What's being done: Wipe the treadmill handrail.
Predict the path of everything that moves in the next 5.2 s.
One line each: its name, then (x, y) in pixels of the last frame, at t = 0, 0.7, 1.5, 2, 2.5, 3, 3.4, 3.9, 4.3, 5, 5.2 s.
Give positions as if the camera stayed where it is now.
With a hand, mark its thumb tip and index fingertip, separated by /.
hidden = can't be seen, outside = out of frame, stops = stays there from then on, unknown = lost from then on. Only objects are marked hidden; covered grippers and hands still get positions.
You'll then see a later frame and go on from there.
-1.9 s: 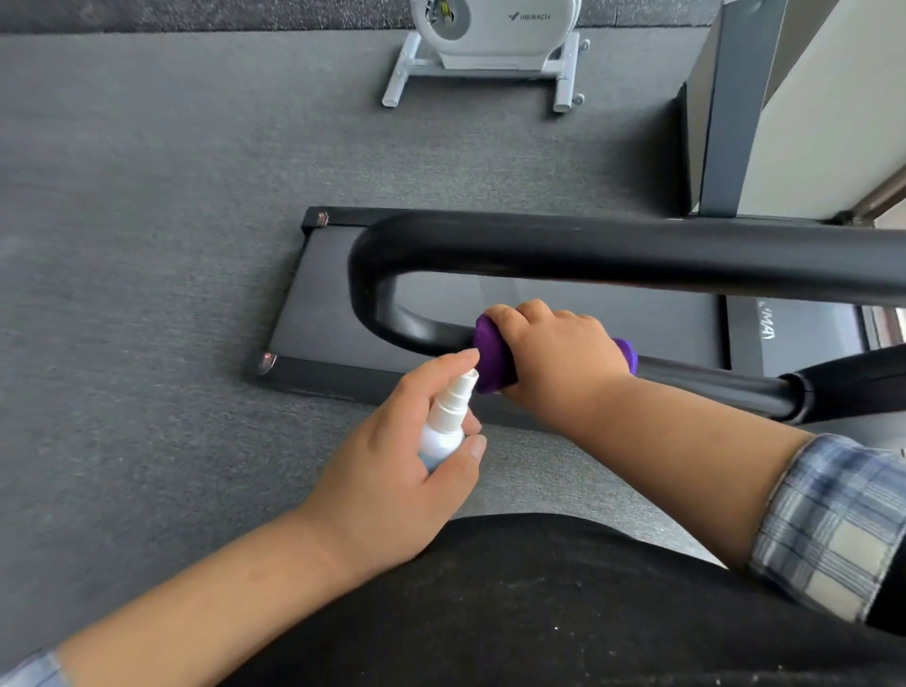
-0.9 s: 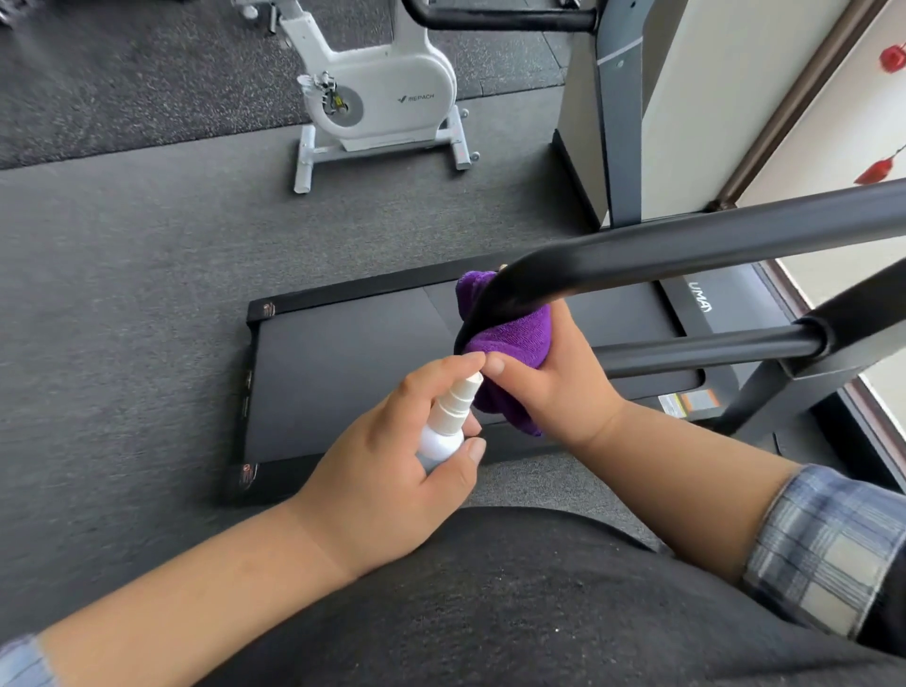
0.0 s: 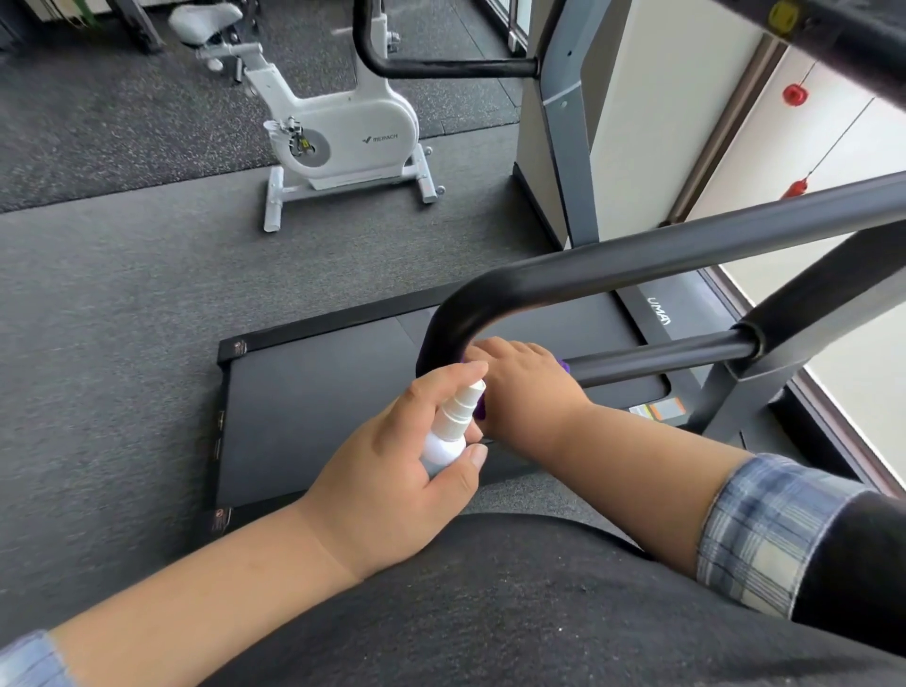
small white spray bottle: (447, 435) (401, 464) (419, 466) (467, 457) (615, 427) (779, 384) (782, 389) (667, 415) (585, 454) (470, 482) (477, 468)
purple cloth: (484, 402) (463, 365) (524, 362) (469, 373) (551, 359) (676, 347) (676, 353) (567, 370) (514, 374) (459, 388) (473, 383)
left hand: (480, 453)/(487, 373) (440, 477)/(433, 394) (454, 479)/(452, 401) (501, 471)/(502, 393) (635, 446)/(662, 363) (801, 400)/(810, 322) (782, 404)/(824, 323) (676, 421)/(689, 342) (607, 458)/(596, 375) (504, 486)/(490, 400) (511, 478)/(502, 391)
right hand: (465, 417)/(461, 369) (420, 393)/(423, 332) (491, 391)/(495, 329) (457, 412)/(454, 359) (552, 391)/(542, 352) (682, 377)/(661, 329) (683, 391)/(659, 319) (572, 405)/(541, 342) (516, 409)/(482, 345) (452, 417)/(454, 373) (480, 421)/(464, 375)

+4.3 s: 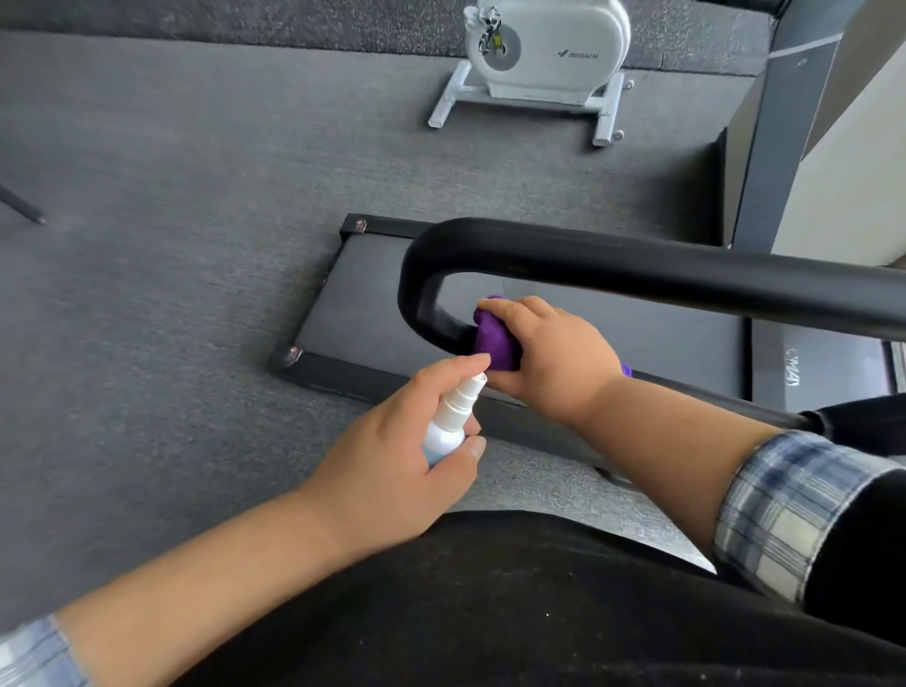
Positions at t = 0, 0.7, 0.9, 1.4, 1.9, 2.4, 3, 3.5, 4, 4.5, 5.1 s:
small white spray bottle: (449, 426) (344, 395) (356, 388) (357, 369) (386, 366) (494, 407) (646, 446) (800, 443) (861, 437) (547, 371) (227, 337)
purple cloth: (495, 339) (439, 328) (458, 330) (445, 313) (449, 321) (533, 346) (707, 407) outside outside (821, 277) (458, 268)
left hand: (480, 444)/(495, 362) (379, 417)/(387, 336) (388, 413)/(399, 333) (381, 393)/(402, 323) (402, 397)/(439, 333) (510, 443)/(561, 382) (663, 488)/(729, 415) (804, 481)/outside (882, 473)/outside (577, 397)/(610, 305) (265, 361)/(260, 282)
right hand: (476, 370)/(483, 299) (413, 348)/(449, 314) (441, 365)/(459, 320) (419, 305)/(447, 257) (439, 348)/(452, 310) (522, 374)/(532, 318) (685, 442)/(700, 360) (869, 505)/outside outside (622, 314)/(680, 227) (365, 292)/(374, 274)

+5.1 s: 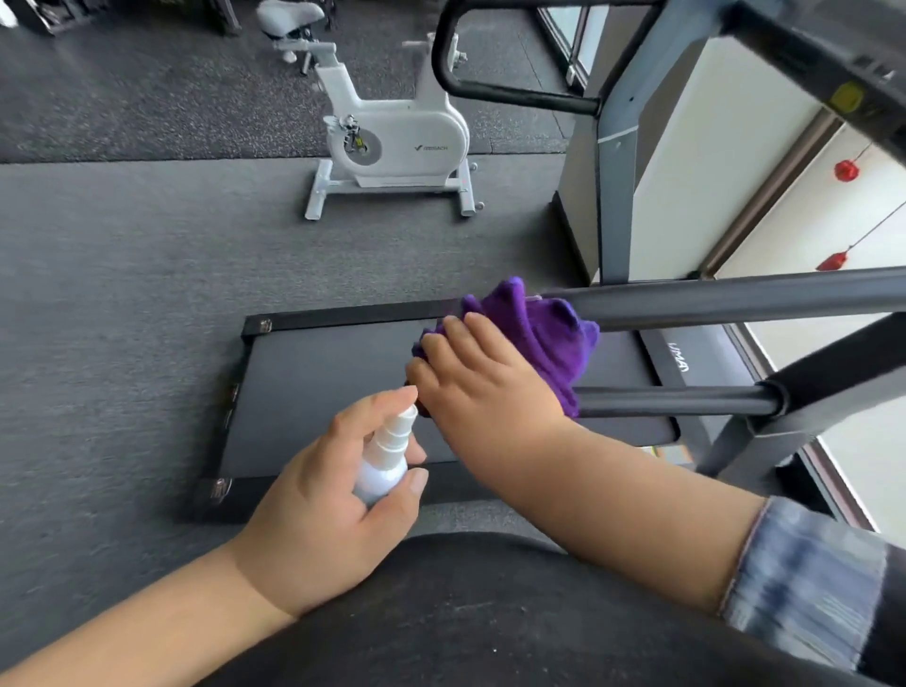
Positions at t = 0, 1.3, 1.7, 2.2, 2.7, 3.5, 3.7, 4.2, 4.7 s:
small white spray bottle: (382, 462) (449, 465) (444, 479) (463, 513) (640, 497) (534, 401) (528, 396) (581, 388) (692, 385)
purple cloth: (531, 337) (505, 394) (557, 395) (520, 394) (668, 403) (795, 491) (788, 492) (820, 492) (896, 505)
left hand: (418, 475)/(416, 393) (475, 487)/(495, 409) (473, 506)/(498, 429) (490, 539)/(514, 456) (644, 516)/(706, 454) (529, 422)/(532, 369) (516, 418)/(523, 373) (574, 407)/(581, 362) (683, 402)/(695, 362)
right hand: (448, 380)/(437, 362) (473, 421)/(501, 350) (556, 416)/(549, 367) (508, 433)/(499, 365) (668, 441)/(642, 380) (776, 512)/(778, 437) (779, 519)/(759, 445) (811, 519)/(793, 444) (880, 532)/(874, 460)

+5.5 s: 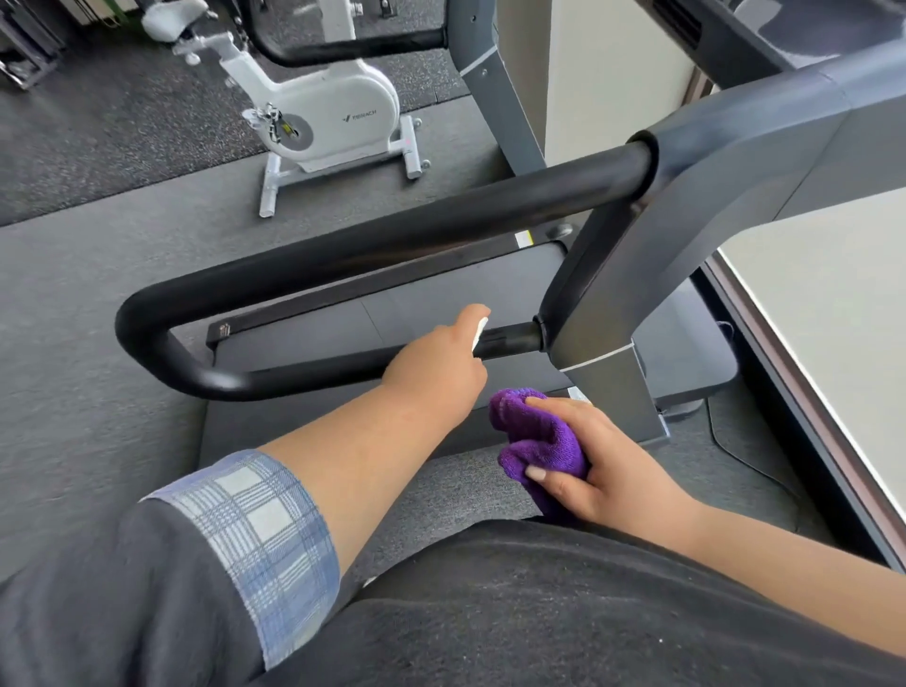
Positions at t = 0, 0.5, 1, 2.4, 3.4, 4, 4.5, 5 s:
small white spray bottle: (478, 337) (257, 387) (243, 394) (358, 441) (205, 475) (184, 497) (159, 511) (184, 500)
purple cloth: (539, 442) (477, 446) (476, 426) (445, 348) (329, 371) (247, 354) (200, 373) (285, 378)
left hand: (468, 354)/(478, 308) (257, 404)/(252, 357) (249, 404)/(234, 354) (372, 447)/(367, 390) (227, 485)/(221, 430) (206, 508)/(210, 450) (182, 522)/(196, 460) (211, 510)/(206, 454)
right hand: (530, 473)/(526, 398) (472, 483)/(453, 413) (465, 441)/(452, 386) (436, 385)/(437, 324) (311, 411)/(308, 346) (232, 350)/(234, 335) (178, 402)/(198, 342) (315, 408)/(263, 350)

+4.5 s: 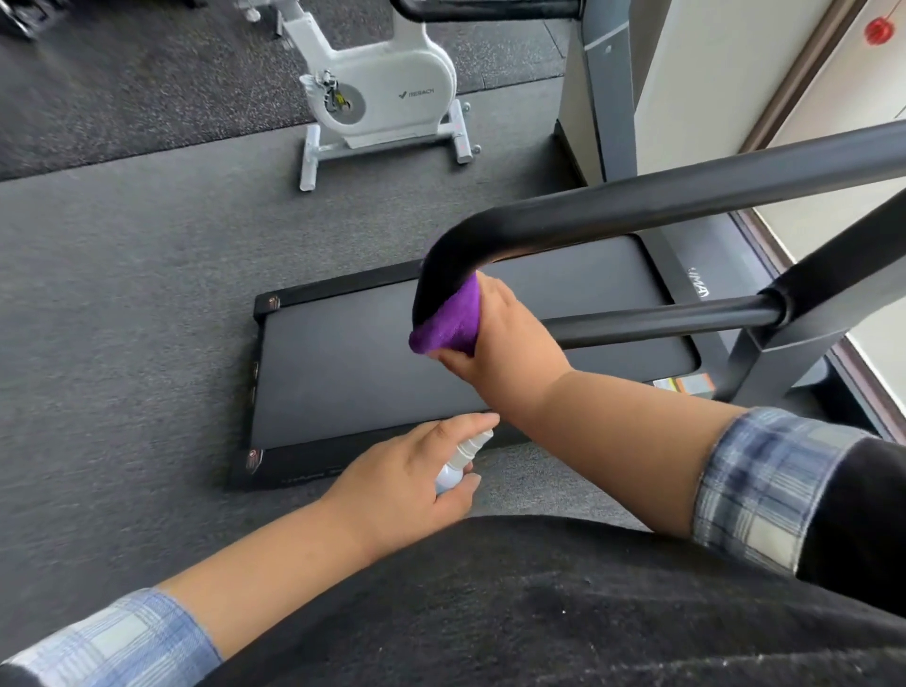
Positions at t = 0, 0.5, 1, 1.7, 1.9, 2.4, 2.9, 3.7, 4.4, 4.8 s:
small white spray bottle: (456, 466) (472, 456) (423, 460) (428, 449) (458, 442) (544, 421) (709, 387) (728, 375) (748, 369) (699, 387)
purple cloth: (450, 320) (516, 336) (471, 334) (481, 329) (488, 332) (526, 323) (662, 312) (698, 309) (690, 313) (638, 319)
left hand: (480, 479)/(496, 411) (492, 469)/(509, 404) (444, 472)/(454, 405) (450, 463)/(456, 397) (479, 456)/(490, 388) (562, 436)/(572, 367) (724, 399)/(728, 331) (748, 384)/(738, 322) (765, 378)/(758, 309) (718, 396)/(703, 332)
right hand: (428, 350)/(446, 286) (545, 370)/(496, 303) (424, 361)/(457, 301) (430, 358)/(459, 314) (442, 379)/(459, 308) (502, 360)/(481, 304) (660, 345)/(631, 300) (717, 346)/(673, 290) (699, 349)/(673, 289) (639, 349)/(620, 300)

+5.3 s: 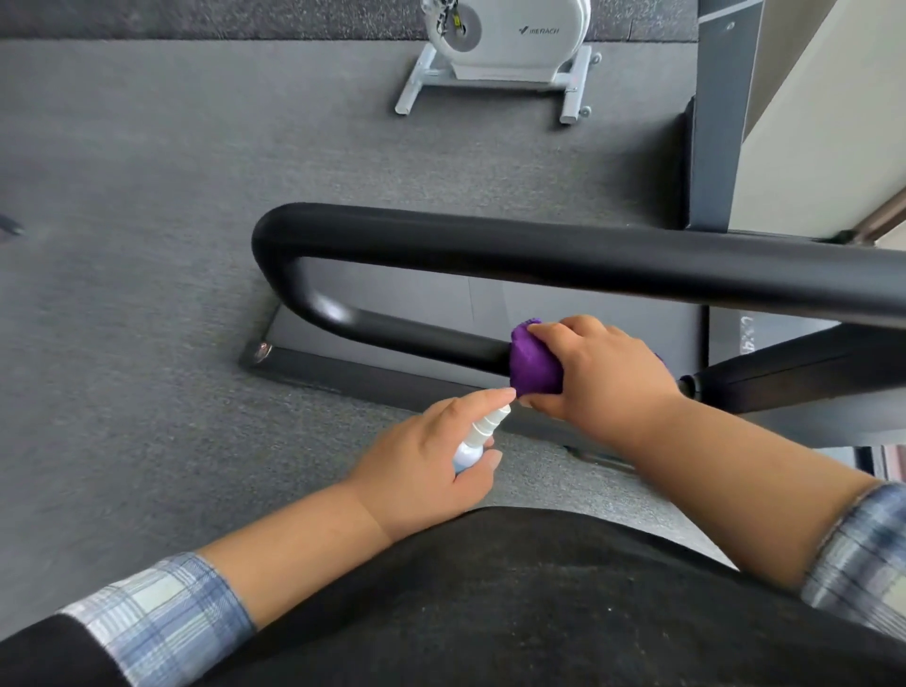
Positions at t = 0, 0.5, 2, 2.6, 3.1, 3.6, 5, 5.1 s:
small white spray bottle: (474, 443) (329, 398) (268, 366) (318, 381) (345, 405) (295, 402) (234, 365) (237, 364)
purple cloth: (537, 361) (405, 327) (382, 323) (602, 384) (510, 363) (606, 379) (344, 318) (355, 318)
left hand: (495, 457)/(509, 391) (349, 415)/(361, 358) (286, 389)/(304, 334) (341, 407)/(347, 355) (356, 436)/(377, 384) (312, 427)/(338, 372) (251, 385)/(268, 328) (254, 383)/(271, 327)
right hand: (520, 399)/(532, 329) (384, 357)/(397, 299) (352, 353)/(379, 292) (573, 409)/(616, 338) (481, 395)/(490, 327) (567, 403)/(595, 336) (302, 343)/(341, 298) (320, 341)/(345, 295)

